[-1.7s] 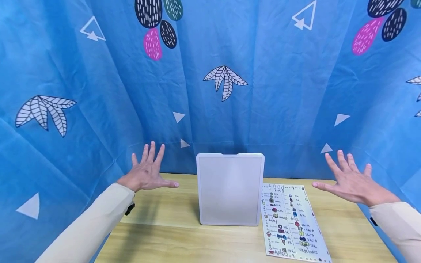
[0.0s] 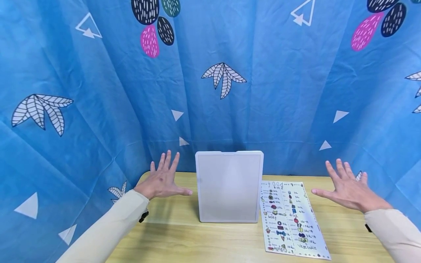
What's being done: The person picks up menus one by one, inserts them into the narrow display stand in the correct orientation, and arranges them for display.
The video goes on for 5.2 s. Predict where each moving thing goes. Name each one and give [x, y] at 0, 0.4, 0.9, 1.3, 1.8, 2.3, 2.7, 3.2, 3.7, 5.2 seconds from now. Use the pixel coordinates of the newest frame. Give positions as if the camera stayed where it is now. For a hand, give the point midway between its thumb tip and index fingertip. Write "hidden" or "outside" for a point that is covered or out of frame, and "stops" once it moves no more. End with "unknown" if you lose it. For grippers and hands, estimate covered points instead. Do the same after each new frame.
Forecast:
right hand: [320, 174] [319, 175] [319, 176] [318, 176] [318, 178] [317, 180] [317, 182] [315, 183] [313, 185] unknown

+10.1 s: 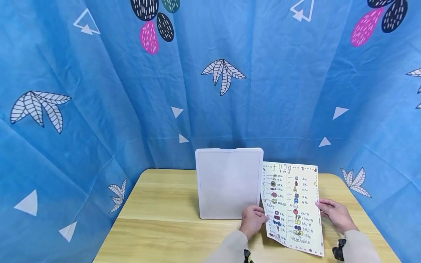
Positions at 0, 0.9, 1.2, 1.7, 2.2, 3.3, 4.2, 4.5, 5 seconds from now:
hand-drawn paper food menu: [289, 206] [294, 188] [295, 183] [295, 179] [287, 172] [259, 153] [252, 137] [250, 131] [246, 124]
left hand: [265, 217] [260, 204] [258, 199] [256, 193] [247, 188] [224, 172] [215, 156] [213, 150] [207, 142]
right hand: [313, 203] [323, 191] [324, 188] [325, 182] [318, 176] [289, 166] [280, 160] [277, 155] [271, 149]

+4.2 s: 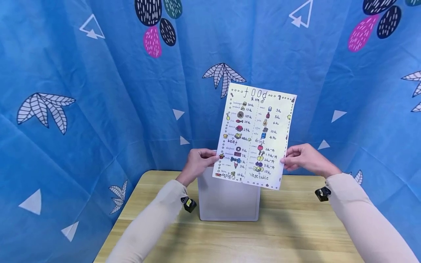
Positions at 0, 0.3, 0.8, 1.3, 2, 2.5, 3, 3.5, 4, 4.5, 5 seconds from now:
hand-drawn paper food menu: [252, 139] [250, 133] [246, 126] [243, 118] [241, 106] [238, 100] [234, 96] stops
left hand: [216, 157] [214, 152] [208, 143] [204, 134] [200, 122] [198, 117] [194, 114] stops
right hand: [280, 162] [276, 156] [271, 151] [265, 143] [261, 132] [259, 126] [255, 123] stops

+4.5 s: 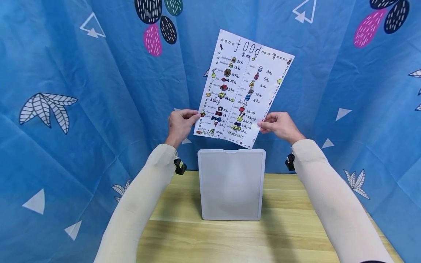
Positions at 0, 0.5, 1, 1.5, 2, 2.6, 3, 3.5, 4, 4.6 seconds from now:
hand-drawn paper food menu: [238, 96] [237, 95] [238, 97] [237, 100] [237, 101] [236, 104] [236, 105] [235, 107] [234, 108] [232, 109]
left hand: [196, 113] [196, 113] [196, 115] [197, 120] [198, 123] [201, 129] [201, 130] [201, 132] [200, 134] [200, 136]

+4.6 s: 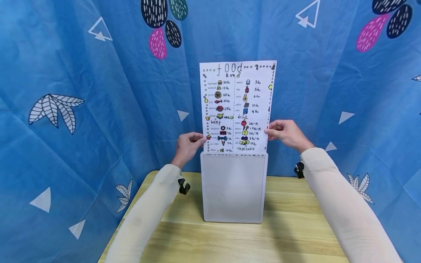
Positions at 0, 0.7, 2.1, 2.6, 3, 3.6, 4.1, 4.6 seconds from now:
hand-drawn paper food menu: [235, 112] [233, 114] [234, 116] [233, 116] [233, 117] [234, 120] [235, 122] [234, 126]
right hand: [263, 131] [263, 132] [263, 135] [264, 123] [266, 114] [267, 118] [266, 120] [266, 123]

